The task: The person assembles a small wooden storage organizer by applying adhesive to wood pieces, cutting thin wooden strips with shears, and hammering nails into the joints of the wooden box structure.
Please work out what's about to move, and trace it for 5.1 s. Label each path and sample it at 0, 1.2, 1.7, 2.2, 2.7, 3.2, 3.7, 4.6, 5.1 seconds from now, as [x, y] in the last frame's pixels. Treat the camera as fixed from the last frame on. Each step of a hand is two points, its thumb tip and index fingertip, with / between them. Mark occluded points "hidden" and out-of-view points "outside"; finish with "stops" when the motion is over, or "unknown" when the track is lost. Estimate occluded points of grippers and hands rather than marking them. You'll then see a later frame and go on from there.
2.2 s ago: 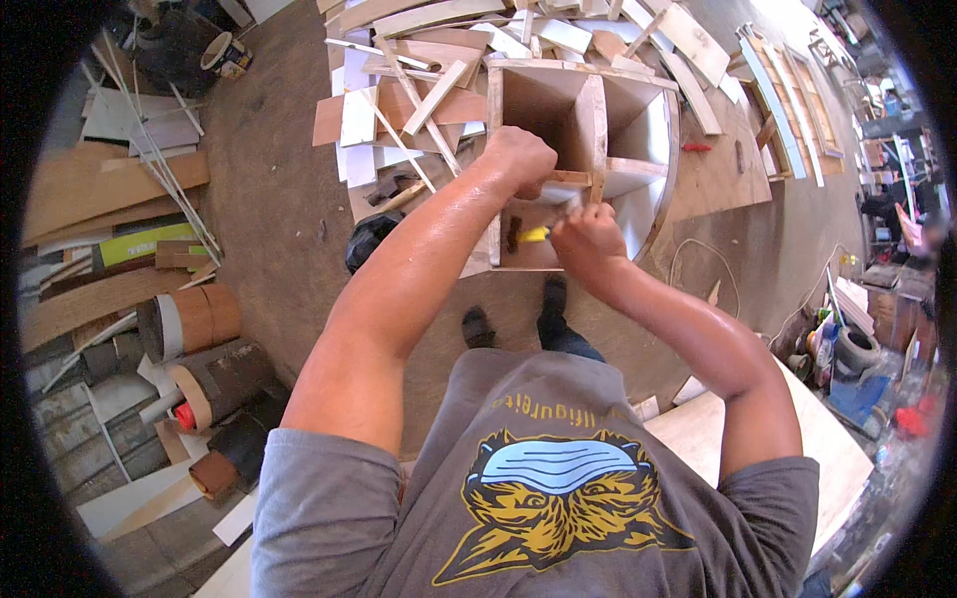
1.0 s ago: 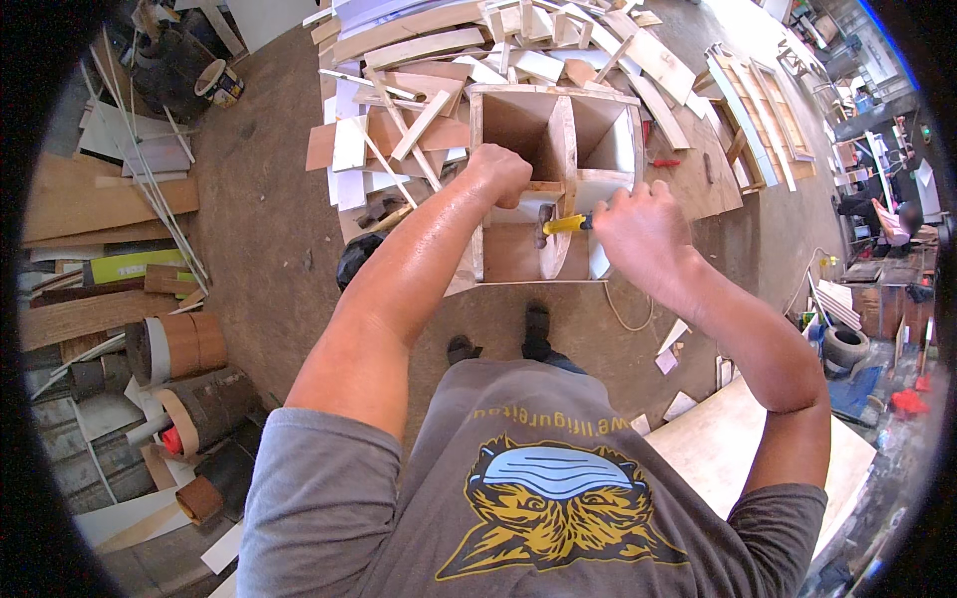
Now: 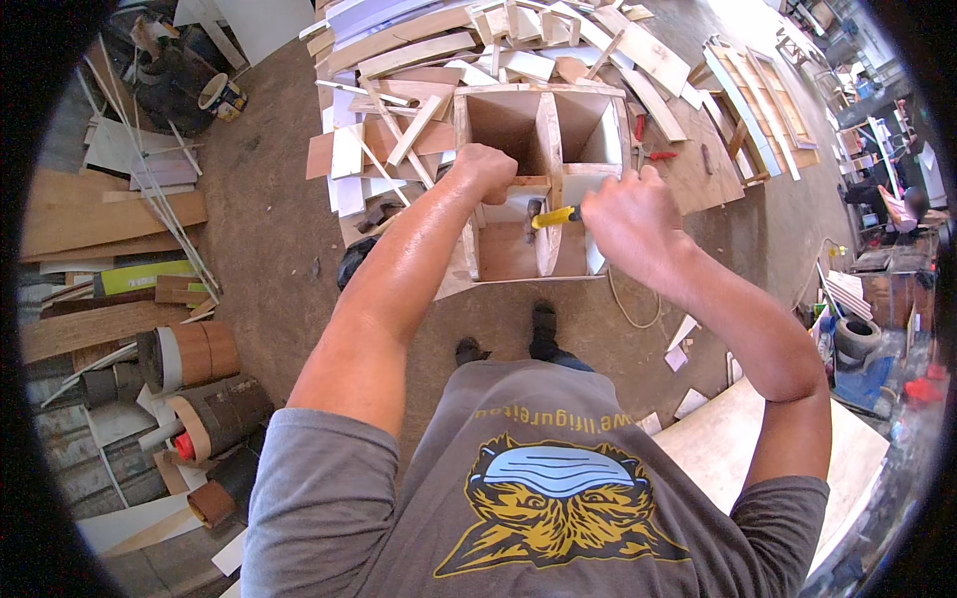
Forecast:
yellow-handled hammer: [565, 215] [572, 211] [570, 209] [571, 210] [512, 250] [509, 235] [542, 254] [532, 225] [533, 223]
right hand: [605, 218]/[613, 219] [610, 214]/[616, 217] [612, 211]/[618, 212] [613, 209]/[616, 211] [528, 244]/[535, 242] [528, 231]/[535, 234] [557, 233]/[560, 234] [549, 226]/[555, 225] [552, 224]/[557, 222]

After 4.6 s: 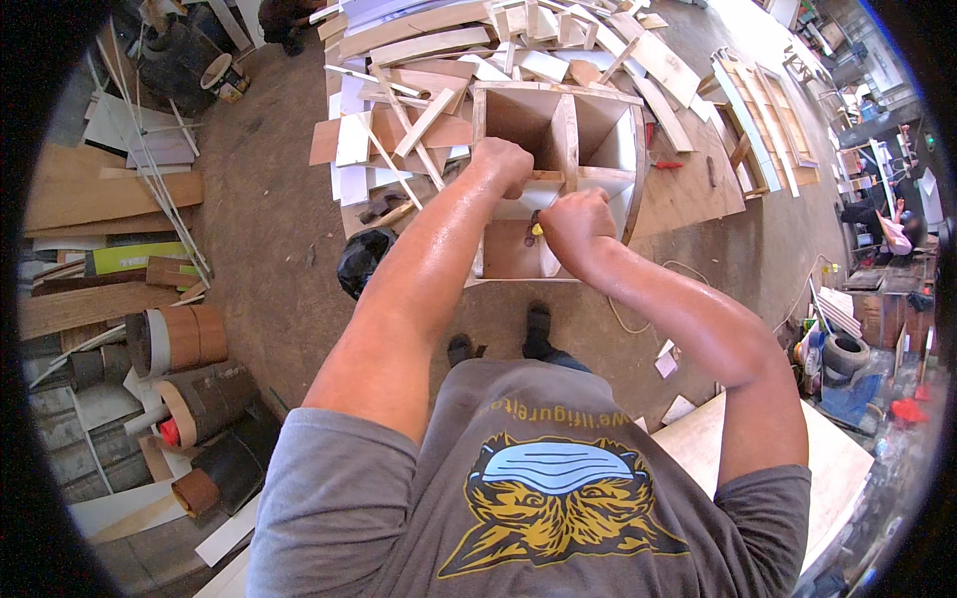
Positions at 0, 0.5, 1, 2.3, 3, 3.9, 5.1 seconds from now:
yellow-handled hammer: [541, 227] [542, 225] [545, 224] [514, 246] [511, 230] [550, 243] [655, 189]
left hand: [502, 187]/[506, 181] [501, 187]/[505, 182] [500, 186]/[506, 181] [511, 183]/[514, 178] [511, 183]/[515, 178] [503, 182]/[503, 181] [485, 190]/[477, 171]
right hand: [558, 229]/[564, 228] [562, 227]/[567, 225] [568, 223]/[573, 225] [531, 237]/[538, 238] [528, 225]/[534, 226] [594, 246]/[592, 237] [663, 227]/[660, 238]

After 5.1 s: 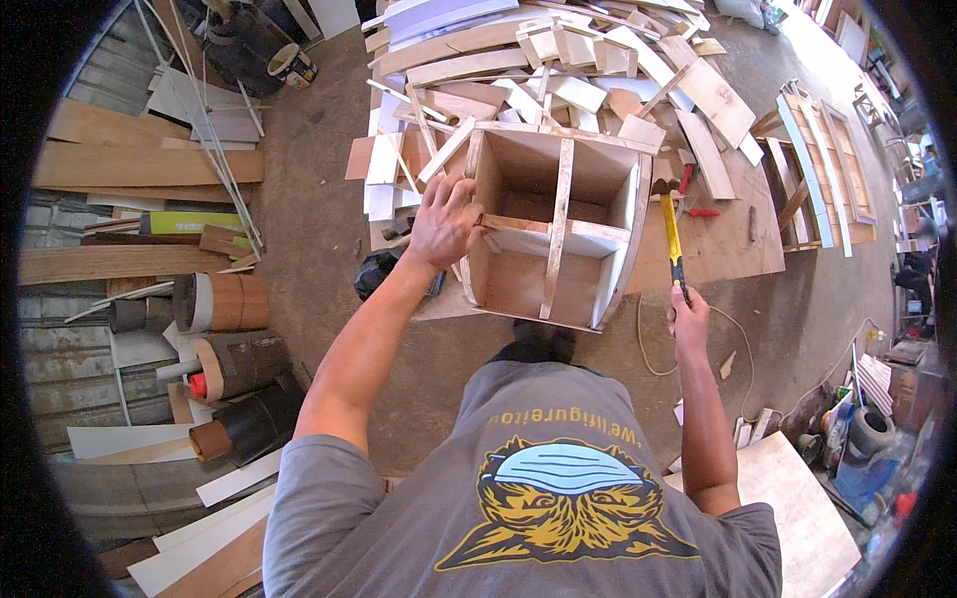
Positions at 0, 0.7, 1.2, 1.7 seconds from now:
yellow-handled hammer: [673, 242] [679, 245] [688, 217] [700, 188]
left hand: [484, 231]/[476, 212] [478, 234]/[476, 212] [481, 257]/[465, 242] [480, 265]/[471, 262]
right hand: [674, 285]/[670, 296] [671, 283]/[671, 296] [680, 245]/[679, 257] [668, 196]/[676, 185]

